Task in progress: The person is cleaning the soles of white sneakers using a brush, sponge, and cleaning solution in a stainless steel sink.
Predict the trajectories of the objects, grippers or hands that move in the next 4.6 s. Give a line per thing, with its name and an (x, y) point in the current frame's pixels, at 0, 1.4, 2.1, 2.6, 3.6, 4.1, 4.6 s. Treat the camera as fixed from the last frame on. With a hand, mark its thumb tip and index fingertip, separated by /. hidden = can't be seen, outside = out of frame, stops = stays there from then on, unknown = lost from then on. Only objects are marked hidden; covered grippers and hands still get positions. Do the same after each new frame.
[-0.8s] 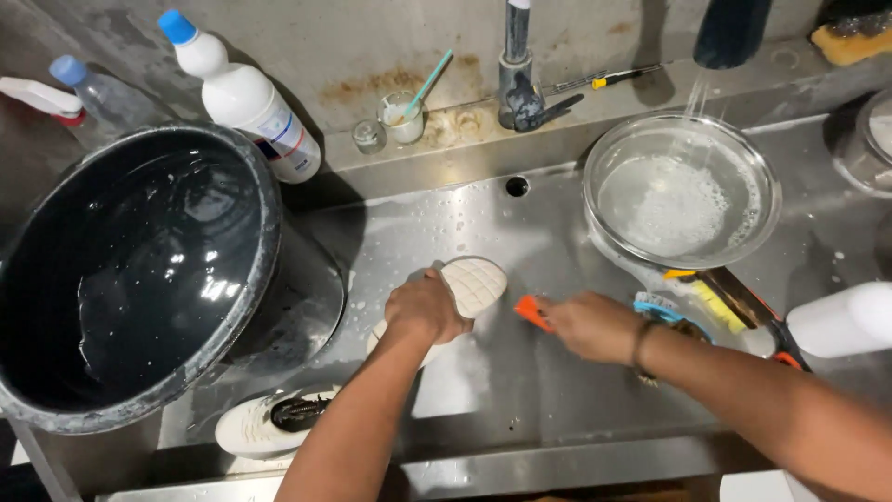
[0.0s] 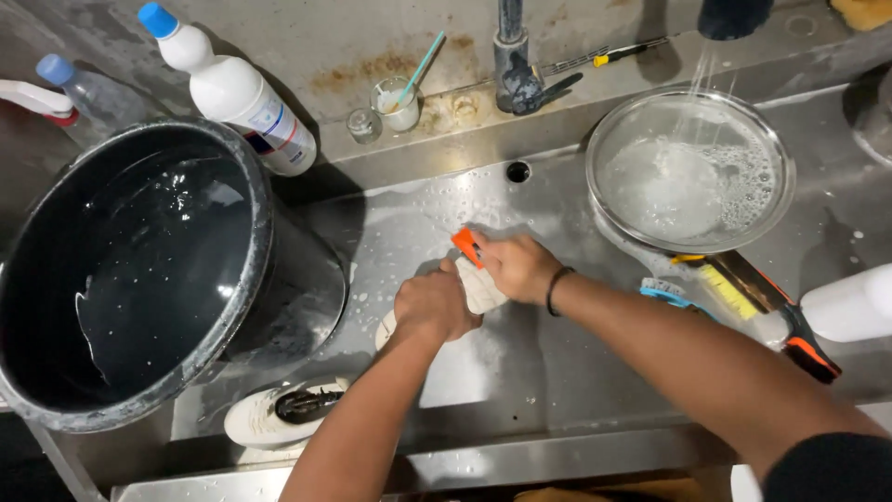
orange scrub brush: (472, 250) (465, 251) (500, 283) (459, 247) (657, 191) (502, 297) (454, 246)
white sneaker: (443, 303) (440, 294) (455, 293) (444, 297) (467, 296) (454, 289) (435, 282)
left hand: (483, 324)/(445, 288) (466, 309)/(441, 279) (458, 299)/(446, 275) (474, 307)/(441, 261) (499, 321)/(459, 268) (472, 306)/(443, 280) (473, 289)/(446, 276)
right hand: (492, 262)/(477, 244) (483, 267)/(471, 250) (515, 294)/(501, 268) (475, 260)/(467, 238) (652, 210)/(651, 200) (523, 313)/(504, 276) (474, 266)/(464, 261)

